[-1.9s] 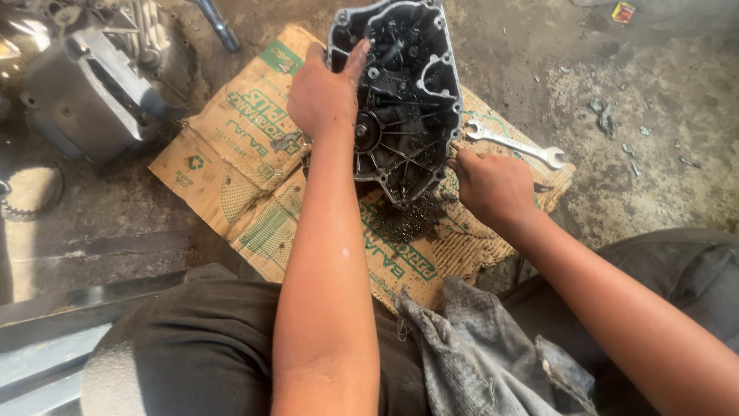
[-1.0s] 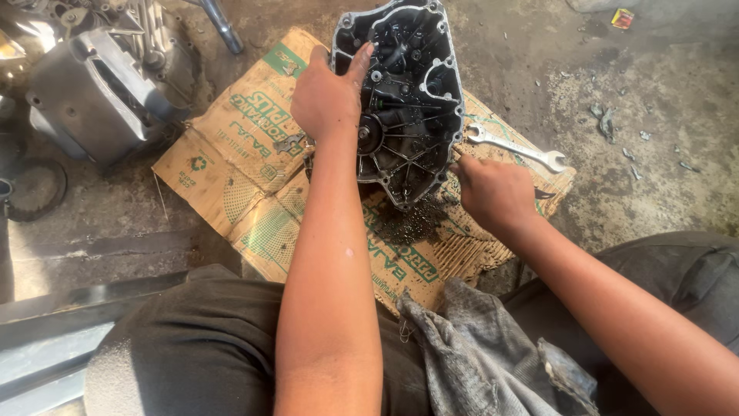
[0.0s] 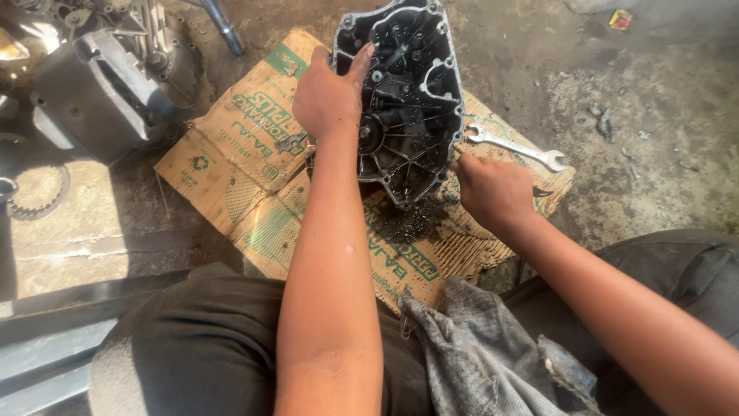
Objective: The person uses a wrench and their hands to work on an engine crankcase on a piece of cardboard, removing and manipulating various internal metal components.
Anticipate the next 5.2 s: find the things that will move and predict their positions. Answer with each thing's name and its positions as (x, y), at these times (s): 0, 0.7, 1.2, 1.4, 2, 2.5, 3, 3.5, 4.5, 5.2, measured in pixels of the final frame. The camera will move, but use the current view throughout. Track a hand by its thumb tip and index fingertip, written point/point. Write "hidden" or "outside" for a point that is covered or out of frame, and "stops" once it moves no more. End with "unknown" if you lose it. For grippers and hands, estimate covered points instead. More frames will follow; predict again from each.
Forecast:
flat metal scraper blade: (501, 181) (494, 187) (493, 193) (483, 203) (473, 203) (500, 197) (533, 190) stops
left hand: (376, 51)/(335, 78) (375, 53)/(333, 77) (374, 53)/(334, 78) (375, 51)/(334, 76) (369, 58)/(328, 82) (371, 68)/(328, 87) (358, 71)/(315, 71) (356, 74)/(313, 73) (359, 71)/(318, 74) (363, 80)/(323, 86)
right hand: (452, 171)/(468, 184) (449, 176)/(462, 183) (446, 187)/(462, 192) (447, 200)/(450, 200) (442, 187)/(453, 193) (477, 180)/(473, 182) (428, 217)/(421, 197) (438, 210)/(421, 200) (419, 205)/(428, 201) (520, 174)/(539, 164)

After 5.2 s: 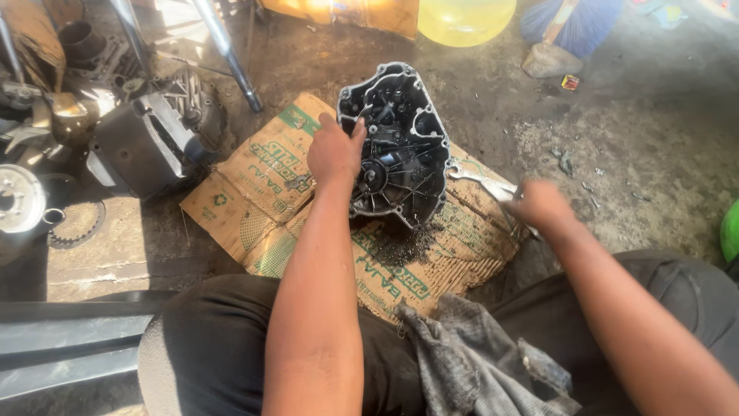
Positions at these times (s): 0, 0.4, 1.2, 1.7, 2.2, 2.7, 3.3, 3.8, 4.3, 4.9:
black engine crankcase cover: (394, 146) (359, 131) (334, 142) (356, 133) (360, 128) (370, 131) (378, 132) (375, 131) (371, 133) (367, 131)
silver open-ended wrench: (487, 183) (487, 183) (487, 183) (489, 178) (470, 153) (484, 173) (486, 182) (474, 189) (465, 202) (482, 172)
left hand: (362, 124)/(330, 130) (313, 126)/(295, 149) (294, 136)/(289, 159) (309, 124)/(292, 150) (314, 121)/(296, 146) (331, 117)/(299, 132) (347, 114)/(306, 123) (334, 117)/(310, 131) (340, 115)/(306, 123) (328, 116)/(305, 128)
right hand: (499, 202)/(515, 194) (503, 212)/(510, 206) (488, 176)/(495, 163) (473, 182)/(479, 173) (457, 156)/(463, 157) (478, 164)/(477, 172) (463, 186)/(471, 183) (450, 190)/(461, 188) (440, 212)/(451, 210) (477, 173)/(473, 181)

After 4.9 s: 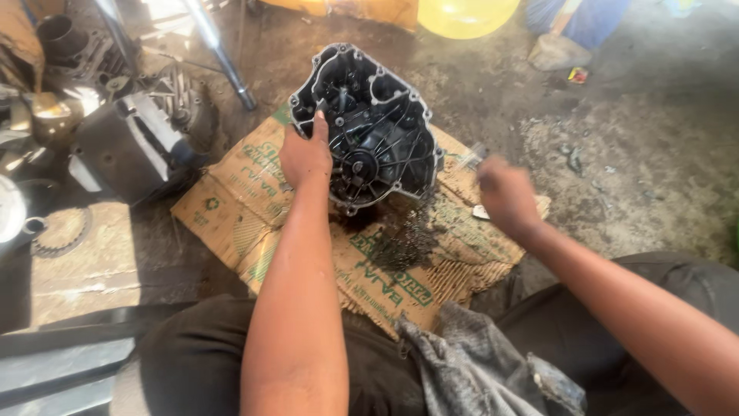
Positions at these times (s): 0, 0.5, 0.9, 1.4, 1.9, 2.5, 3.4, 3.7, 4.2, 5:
silver open-ended wrench: (495, 178) (496, 179) (484, 207) (499, 177) (477, 203) (516, 188) (492, 182) stops
flat metal scraper blade: (507, 217) (507, 217) (507, 217) (507, 217) (507, 217) (507, 217) (507, 201) (478, 175) (483, 200) (476, 210)
left hand: (324, 116)/(299, 129) (329, 114)/(296, 128) (338, 115)/(306, 128) (344, 119)/(312, 128) (341, 115)/(310, 126) (337, 116)/(304, 125) (328, 114)/(292, 125) (328, 114)/(302, 128) (334, 118)/(303, 131) (319, 114)/(297, 131)
right hand: (487, 176)/(483, 185) (482, 169)/(477, 177) (459, 197)/(467, 199) (479, 167)/(482, 173) (465, 194)/(461, 195) (494, 177)/(500, 181) (480, 198)/(483, 195) (462, 162)/(465, 163) (465, 165)/(466, 171) (451, 213)/(457, 222)

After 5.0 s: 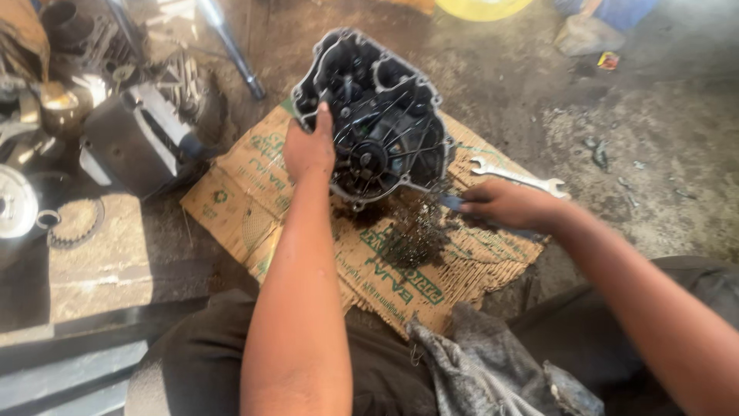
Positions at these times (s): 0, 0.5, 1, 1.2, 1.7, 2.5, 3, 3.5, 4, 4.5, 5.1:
flat metal scraper blade: (491, 216) (495, 152) (461, 241) (469, 204) (507, 126) (454, 220) (465, 195) (514, 122) (511, 128) (476, 187) (484, 188)
left hand: (326, 106)/(303, 124) (324, 110)/(307, 124) (329, 111)/(305, 125) (319, 108)/(303, 125) (329, 107)/(296, 120) (341, 110)/(312, 121) (326, 109)/(305, 122) (321, 107)/(307, 124) (322, 104)/(301, 115) (327, 105)/(299, 118) (340, 106)/(313, 117)
right hand: (463, 211)/(469, 221) (479, 150)/(478, 163) (450, 206)/(443, 200) (456, 209)/(457, 205) (493, 150)/(487, 144) (448, 186)/(451, 195) (461, 174)/(463, 182) (458, 168)/(453, 178) (446, 194)/(448, 203) (466, 166)/(467, 171) (462, 175)/(476, 183)

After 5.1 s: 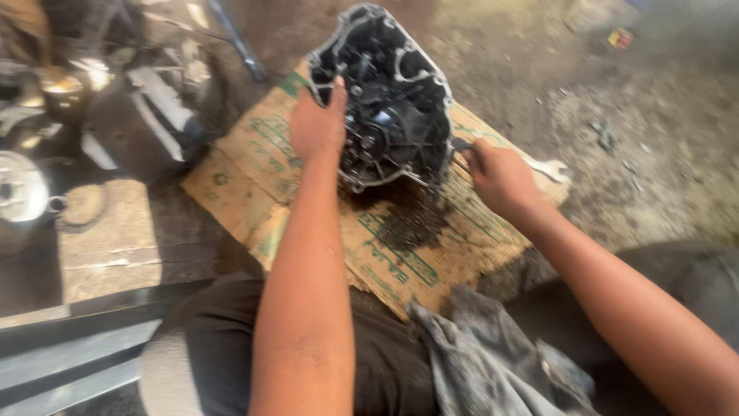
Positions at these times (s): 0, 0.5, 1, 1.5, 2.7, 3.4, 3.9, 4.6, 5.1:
black engine crankcase cover: (382, 99) (393, 99) (438, 111) (432, 133) (421, 91) (426, 72) stops
flat metal scraper blade: (484, 162) (481, 186) (540, 186) (532, 199) (518, 161) (513, 166) (508, 171) stops
left hand: (340, 81)/(312, 92) (358, 77)/(305, 80) (405, 147)/(346, 118) (476, 172)/(454, 132) (453, 162)/(461, 160) (460, 148)/(470, 146) (460, 153)/(467, 150) (464, 159)/(471, 154) (464, 157)/(471, 153)
right hand: (462, 150)/(476, 158) (459, 172)/(470, 173) (513, 185)/(516, 179) (506, 196)/(509, 185) (499, 156)/(508, 153) (497, 167)/(505, 160) (492, 164)/(498, 164) stops

